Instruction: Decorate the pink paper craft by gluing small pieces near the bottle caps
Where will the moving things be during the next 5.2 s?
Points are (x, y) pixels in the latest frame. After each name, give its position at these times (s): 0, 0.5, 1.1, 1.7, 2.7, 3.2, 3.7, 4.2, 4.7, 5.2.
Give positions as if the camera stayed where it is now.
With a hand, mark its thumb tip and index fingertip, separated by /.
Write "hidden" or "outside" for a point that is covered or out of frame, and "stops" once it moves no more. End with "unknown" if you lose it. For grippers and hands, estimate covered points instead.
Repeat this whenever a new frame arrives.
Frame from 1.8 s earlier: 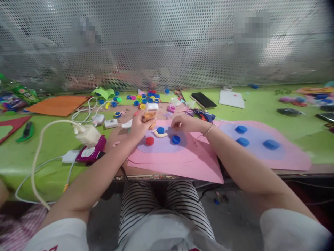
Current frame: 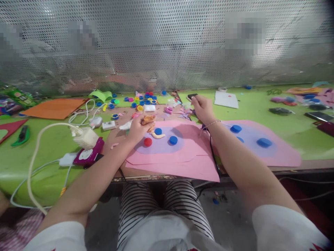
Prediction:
small orange-brown craft piece: (148, 120) (148, 120) (150, 123) (152, 126) stops
left hand: (155, 122)/(152, 121) (155, 123)/(152, 120) (159, 126)/(158, 123) (160, 129)/(158, 128) (159, 129)/(156, 129) (160, 129)/(157, 130) (161, 129)/(161, 126) stops
right hand: (192, 99)/(192, 107) (242, 81)/(225, 95) (164, 121)/(160, 118) (162, 124)/(157, 126) (163, 124)/(161, 124) (162, 123)/(161, 124) (164, 120)/(164, 123) (167, 117)/(167, 120) (189, 112)/(185, 113) (163, 124)/(158, 123)

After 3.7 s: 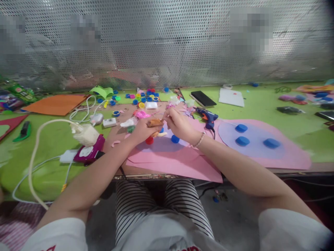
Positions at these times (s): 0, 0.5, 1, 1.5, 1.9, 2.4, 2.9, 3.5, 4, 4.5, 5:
left hand: (163, 127)/(163, 123) (163, 128)/(162, 124) (162, 127)/(161, 125) (163, 129)/(163, 124) (164, 130)/(161, 131) (164, 127)/(159, 133) (162, 125)/(161, 127) (160, 123)/(159, 124) (159, 122)/(159, 122) (159, 121)/(158, 123) (161, 123)/(160, 124)
right hand: (167, 118)/(166, 121) (169, 115)/(169, 118) (192, 110)/(188, 110) (165, 122)/(160, 121) (163, 126)/(161, 126) (162, 123)/(164, 127) (161, 120)/(162, 124) (163, 120)/(158, 120) (165, 117)/(161, 117) (173, 111)/(169, 111) (193, 112)/(188, 114)

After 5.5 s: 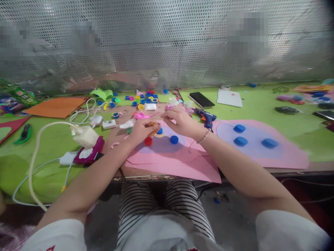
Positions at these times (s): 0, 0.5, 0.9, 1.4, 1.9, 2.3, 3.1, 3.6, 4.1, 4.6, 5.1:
small orange-brown craft piece: (152, 125) (152, 126) (153, 127) (155, 128) (156, 128) (155, 126) (155, 128) (153, 128) (154, 127) (157, 132) (155, 136)
right hand: (167, 120)/(162, 119) (163, 124)/(158, 124) (163, 123)/(157, 124) (161, 124)/(161, 127) (162, 124)/(163, 128) (162, 124)/(162, 126) (159, 128)/(160, 127) (160, 129)/(155, 127) (161, 128)/(157, 123) (162, 125)/(158, 122) (161, 125)/(160, 127)

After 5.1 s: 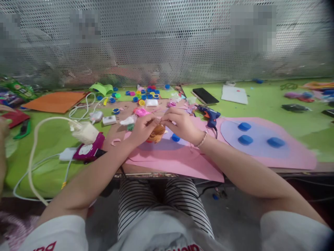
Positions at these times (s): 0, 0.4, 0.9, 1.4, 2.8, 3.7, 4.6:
right hand: (163, 121)/(161, 123) (163, 117)/(162, 120) (160, 119)/(162, 121) (162, 118)/(162, 120) (162, 121)/(163, 124) (163, 114)/(165, 118) (163, 114)/(165, 119)

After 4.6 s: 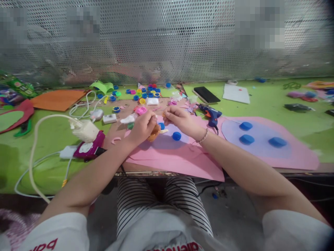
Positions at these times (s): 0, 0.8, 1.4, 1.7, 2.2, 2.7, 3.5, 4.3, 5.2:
small orange-brown craft piece: (154, 131) (154, 133) (152, 128) (154, 126) (157, 123) (158, 121) (153, 113) (156, 118) (159, 123)
left hand: (156, 117)/(156, 121) (157, 119)/(158, 122) (150, 110)/(150, 115) (154, 111)/(155, 116) (154, 112)/(156, 111) (154, 114)/(154, 113) (154, 116)/(153, 110) (150, 118)/(160, 110) (157, 121)/(156, 120)
right hand: (163, 113)/(166, 117) (161, 119)/(162, 121) (156, 131)/(155, 133) (157, 126)/(158, 129) (161, 119)/(162, 123) (162, 117)/(163, 121) (190, 101)/(190, 104) (167, 116)/(164, 114) (166, 119)/(158, 117)

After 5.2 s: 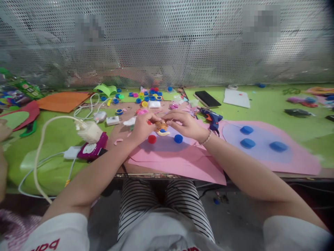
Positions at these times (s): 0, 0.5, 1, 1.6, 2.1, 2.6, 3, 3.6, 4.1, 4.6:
left hand: (159, 124)/(159, 123) (162, 125)/(159, 124) (159, 124)/(153, 130) (156, 125)/(151, 130) (157, 122)/(155, 127) (161, 126)/(158, 132) (159, 126)/(153, 132) (161, 126)/(168, 121) (160, 125)/(167, 123) (158, 123)/(163, 118)
right hand: (168, 122)/(160, 119) (166, 122)/(158, 122) (165, 126)/(156, 122) (164, 126)/(161, 125) (165, 124)/(162, 123) (166, 124)/(164, 126) (167, 121)/(166, 120) (167, 121)/(168, 121) (169, 114)/(171, 116) (167, 117)/(167, 117)

